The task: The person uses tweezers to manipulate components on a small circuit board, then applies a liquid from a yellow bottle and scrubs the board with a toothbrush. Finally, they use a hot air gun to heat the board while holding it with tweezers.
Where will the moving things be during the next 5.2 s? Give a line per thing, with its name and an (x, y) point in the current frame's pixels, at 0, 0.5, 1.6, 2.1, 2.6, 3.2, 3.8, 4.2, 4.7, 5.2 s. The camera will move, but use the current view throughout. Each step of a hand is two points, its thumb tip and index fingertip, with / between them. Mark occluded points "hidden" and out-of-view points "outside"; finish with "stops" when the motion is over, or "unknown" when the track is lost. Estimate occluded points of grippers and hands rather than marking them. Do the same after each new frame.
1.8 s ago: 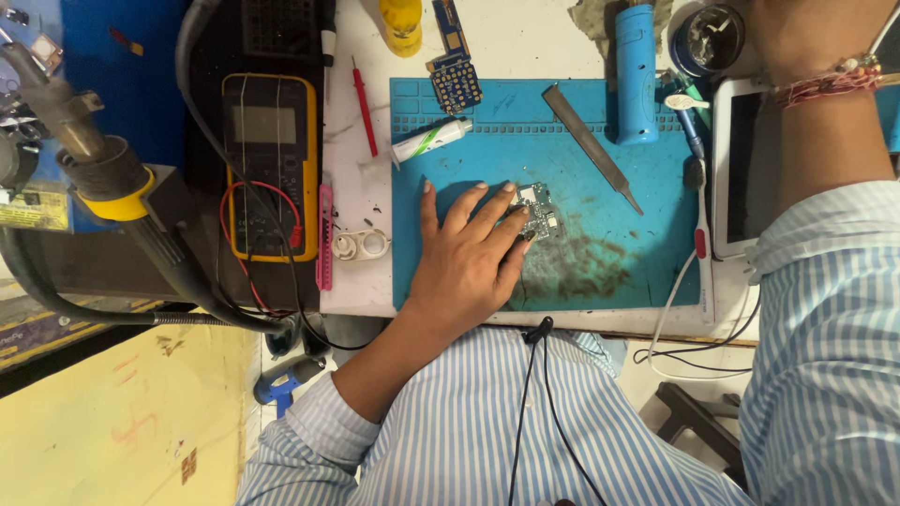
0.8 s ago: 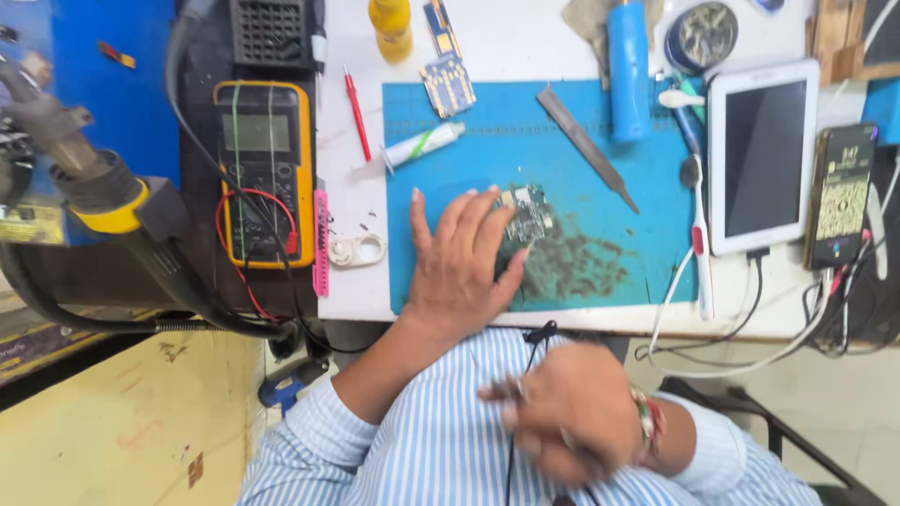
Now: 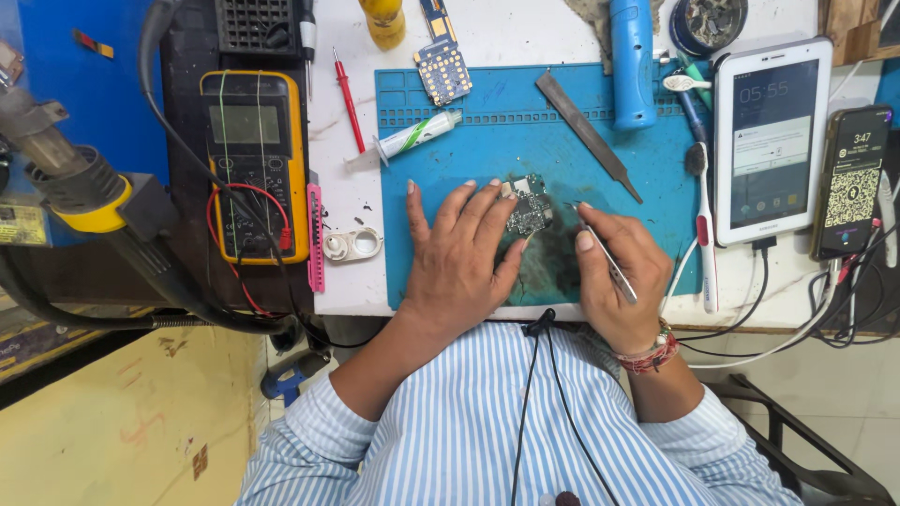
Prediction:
metal tweezers: (606, 257) (579, 253) (568, 253) stops
right hand: (584, 230)/(585, 207) (559, 237)/(561, 215) (546, 235)/(547, 222) stops

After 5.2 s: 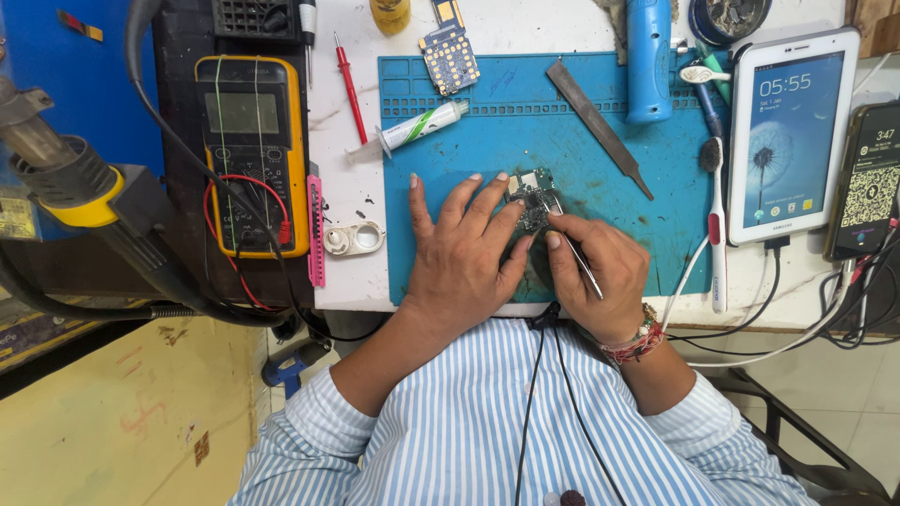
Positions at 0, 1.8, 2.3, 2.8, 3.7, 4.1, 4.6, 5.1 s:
metal tweezers: (574, 250) (575, 252) (576, 252) (577, 252) (573, 251) (575, 251) (582, 259) (613, 254)
left hand: (528, 243)/(516, 205) (528, 243)/(517, 204) (529, 242)/(518, 203) (528, 242)/(517, 203) (527, 242)/(517, 202) (527, 242)/(517, 203) (528, 241)/(520, 201) (533, 244)/(512, 223)
right hand: (552, 231)/(555, 217) (553, 230)/(556, 218) (556, 230)/(556, 219) (556, 230)/(556, 219) (554, 230)/(555, 218) (556, 231)/(555, 219) (559, 240)/(558, 228) (596, 241)/(608, 218)

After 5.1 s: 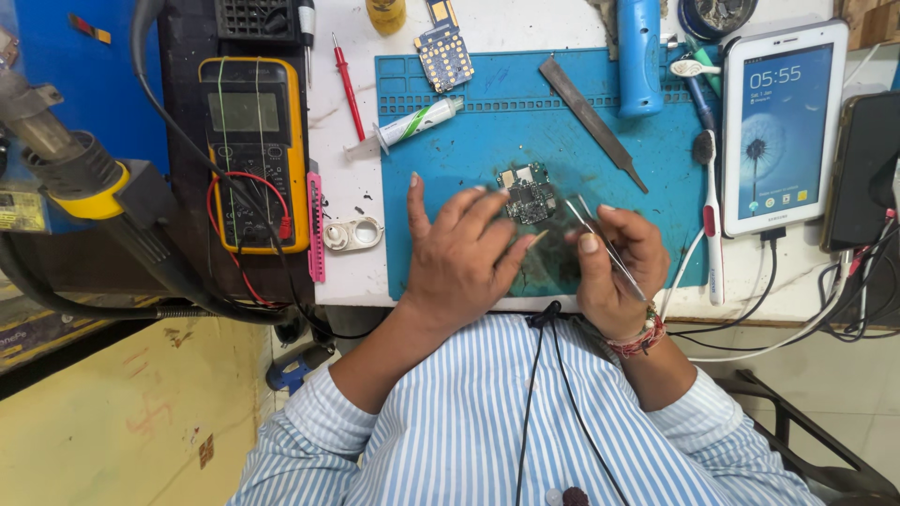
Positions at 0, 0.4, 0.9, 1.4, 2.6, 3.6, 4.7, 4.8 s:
metal tweezers: (607, 249) (602, 227) (596, 226) stops
left hand: (529, 241)/(508, 221) (525, 228)/(512, 178) (521, 228)/(520, 185) stops
right hand: (591, 236)/(602, 214) (574, 222)/(580, 203) (565, 220)/(569, 207) stops

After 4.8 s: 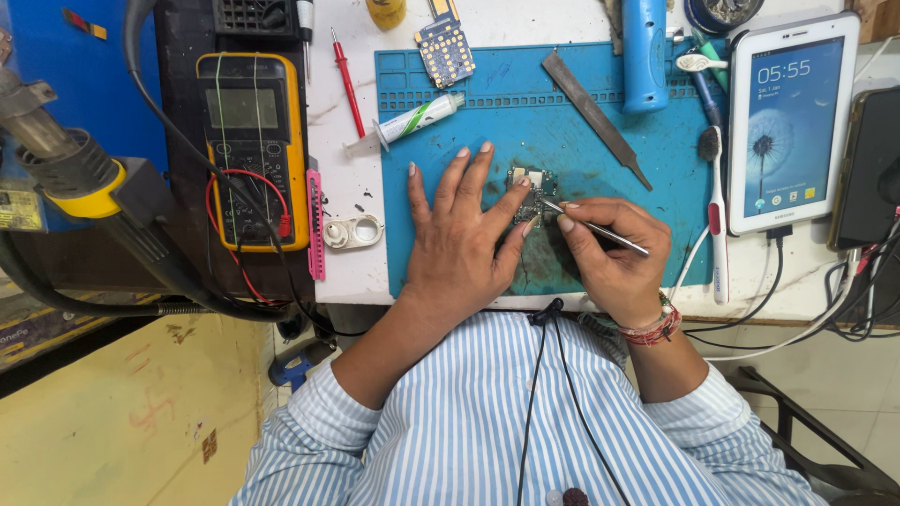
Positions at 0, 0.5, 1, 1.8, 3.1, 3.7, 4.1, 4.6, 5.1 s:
metal tweezers: (596, 226) (598, 228) (598, 227) (597, 229) (597, 227) (596, 227) (596, 227) (640, 232) (636, 183)
right hand: (567, 219)/(570, 207) (567, 219)/(570, 207) (568, 219)/(571, 207) (568, 220)/(570, 206) (567, 219)/(569, 206) (567, 219)/(571, 206) (566, 218)/(570, 206) (599, 210)/(599, 217) (750, 132)/(855, 71)

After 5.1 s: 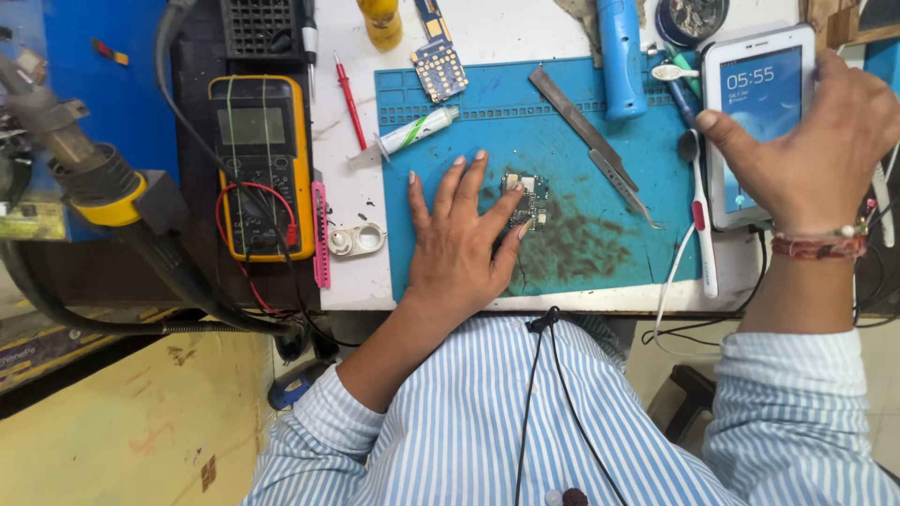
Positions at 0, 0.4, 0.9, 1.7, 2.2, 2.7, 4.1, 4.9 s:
metal tweezers: (624, 188) (624, 188) (624, 188) (624, 188) (624, 188) (624, 188) (634, 207) (593, 207)
right hand: (726, 138)/(815, 79) (719, 133)/(849, 47) (727, 129)/(817, 90) (725, 132)/(824, 71) (732, 124)/(812, 93) (709, 142)/(773, 100) (594, 205)/(608, 190) (562, 205)/(567, 192)

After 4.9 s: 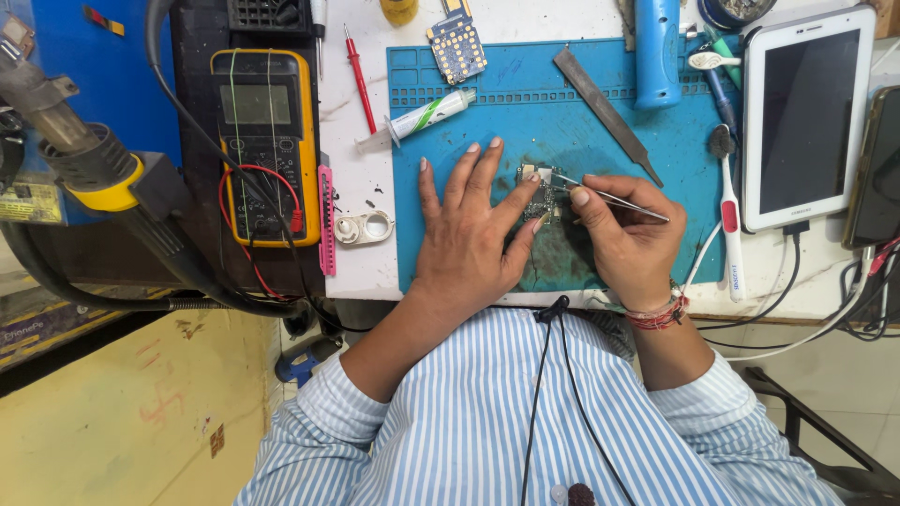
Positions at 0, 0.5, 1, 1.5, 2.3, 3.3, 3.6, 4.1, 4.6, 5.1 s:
metal tweezers: (613, 198) (611, 198) (612, 198) (613, 200) (614, 200) (613, 203) (612, 203) (611, 204) (730, 291) (654, 229)
left hand: (535, 224)/(532, 180) (536, 226)/(527, 172) (535, 225)/(526, 172) (536, 226)/(526, 173) (536, 226)/(526, 174) (536, 222)/(527, 168) (538, 220)/(528, 166) (537, 219)/(528, 191) (542, 223)/(515, 232) (527, 241)/(541, 160)
right hand: (580, 195)/(586, 181) (575, 195)/(581, 183) (577, 194)/(581, 183) (578, 194)/(585, 185) (580, 193)/(587, 186) (579, 194)/(585, 191) (579, 194)/(583, 190) (571, 203)/(579, 196) (716, 272)/(736, 223) (631, 234)/(639, 203)

